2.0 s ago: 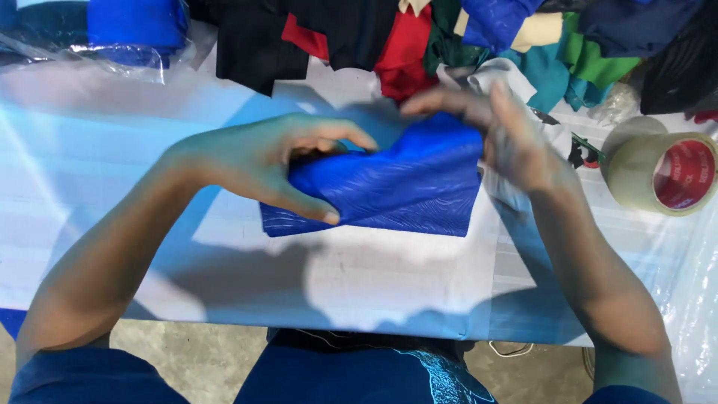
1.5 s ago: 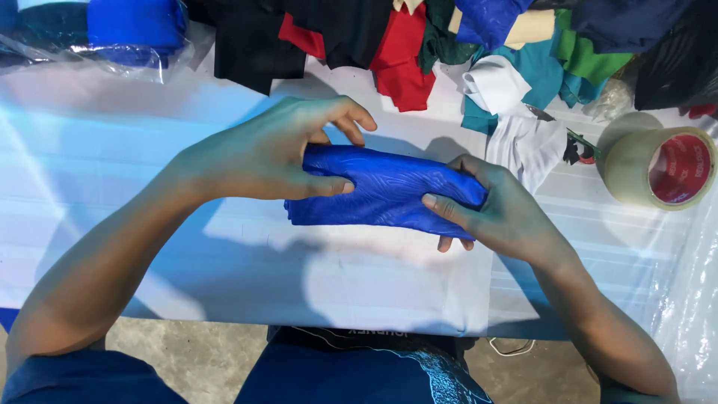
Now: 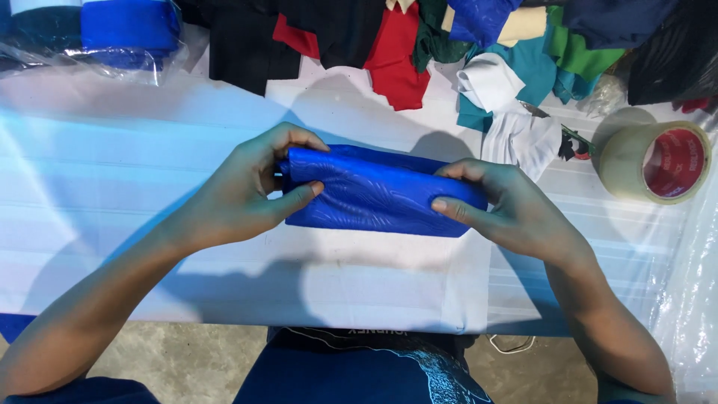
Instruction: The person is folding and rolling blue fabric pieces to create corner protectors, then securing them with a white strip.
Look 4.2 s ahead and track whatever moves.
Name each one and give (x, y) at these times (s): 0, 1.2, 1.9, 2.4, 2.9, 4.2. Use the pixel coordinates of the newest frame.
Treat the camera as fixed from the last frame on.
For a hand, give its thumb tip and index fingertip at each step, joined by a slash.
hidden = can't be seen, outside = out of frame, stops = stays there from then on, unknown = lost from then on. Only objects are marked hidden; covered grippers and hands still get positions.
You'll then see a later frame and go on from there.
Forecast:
smaller folded blue patterned fabric: (381, 187) (380, 196) (371, 216) (364, 262) (364, 273) (366, 260)
left hand: (320, 188)/(327, 155) (377, 245)/(366, 159) (343, 244)/(345, 196) (334, 285)/(344, 266) (336, 311)/(334, 291) (350, 287)/(366, 255)
right hand: (436, 207)/(426, 191) (372, 247)/(398, 162) (386, 239)/(390, 196) (392, 287)/(388, 263) (398, 303)/(395, 294) (381, 299)/(381, 274)

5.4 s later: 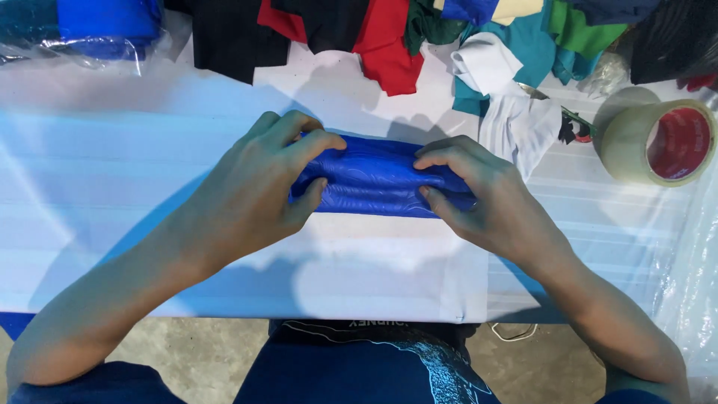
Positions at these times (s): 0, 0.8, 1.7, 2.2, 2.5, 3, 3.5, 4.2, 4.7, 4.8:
larger folded blue patterned fabric: (379, 200) (375, 195) (375, 182) (376, 183) (373, 196) (362, 205) stops
white fabric strip: (514, 116) (514, 116) (514, 116) (516, 140) (510, 128) (463, 109) (409, 166) (381, 156) (377, 191) (379, 194)
left hand: (324, 184)/(342, 141) (329, 196)/(339, 126) (371, 225)/(358, 137) (372, 220)/(351, 138) (358, 200)/(333, 165) (397, 166)/(404, 70) (346, 131)/(367, 119) (311, 97)/(314, 100) (249, 91)/(291, 68) (323, 146)/(335, 120)
right hand: (423, 194)/(417, 165) (421, 193)/(416, 154) (367, 219)/(379, 147) (495, 149)/(516, 120) (516, 137)/(510, 126) (469, 108)/(474, 83) (436, 196)/(434, 172) (474, 234)/(477, 231) (418, 285)/(427, 269) (425, 250)/(436, 232)

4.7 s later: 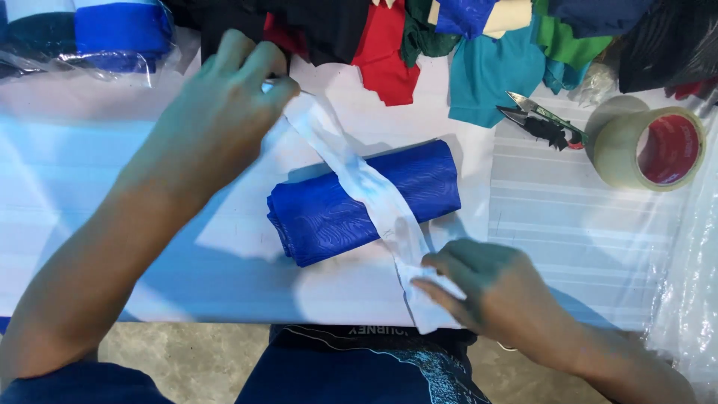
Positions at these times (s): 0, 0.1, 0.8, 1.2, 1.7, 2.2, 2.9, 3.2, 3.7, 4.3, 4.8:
larger folded blue patterned fabric: (359, 205) (359, 205) (362, 198) (381, 188) (418, 165) (399, 127) (384, 173) (353, 182) (432, 135) (430, 145) (430, 145)
smaller folded blue patterned fabric: hidden hidden hidden hidden hidden hidden (321, 157) (313, 224) (320, 200) (291, 187) (298, 194)
white fabric strip: (376, 196) (378, 199) (373, 198) (373, 201) (331, 194) (318, 175) (328, 174) (280, 204) (283, 205) (141, 186) (140, 153)
left hand: (252, 100)/(292, 79) (323, 152)/(334, 128) (351, 252)/(348, 168) (355, 237)/(347, 164) (340, 253)/(363, 139) (332, 224)/(345, 108) (321, 141)/(333, 150) (255, 199)/(262, 216) (273, 196)/(270, 195) (38, 141)/(41, 127) (268, 223)/(242, 137)
right hand: (416, 287)/(426, 272) (423, 253)/(433, 235) (393, 269)/(412, 269) (384, 261)/(381, 236) (420, 213)/(408, 195) (470, 163)/(491, 112) (401, 194)/(402, 160) (388, 197)/(390, 192) (492, 160)/(501, 150) (316, 234)/(329, 186) (340, 240)/(336, 172)

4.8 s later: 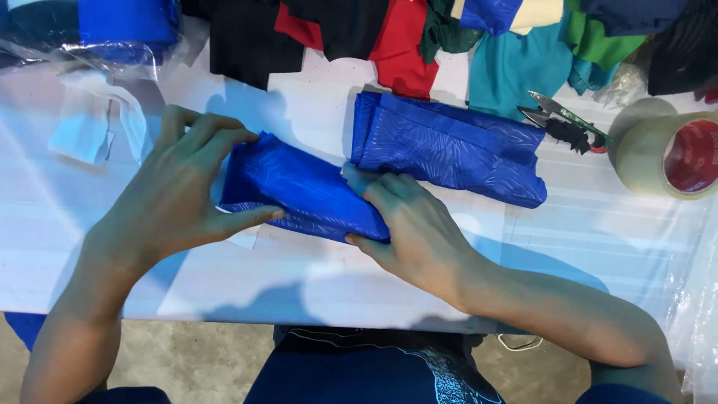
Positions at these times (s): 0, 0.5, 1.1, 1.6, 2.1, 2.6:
smaller folded blue patterned fabric: (309, 193) (337, 207) (376, 233) (379, 227) (382, 214) (383, 214)
left hand: (278, 223)/(252, 133) (285, 226)/(294, 192) (319, 282)/(322, 268) (328, 252)/(325, 247) (339, 223)/(334, 231) (370, 268)/(375, 238)
right hand: (350, 241)/(348, 172) (382, 239)/(388, 211) (424, 265)/(411, 254) (428, 262)/(419, 255) (420, 250)/(415, 247) (402, 241)/(395, 213)

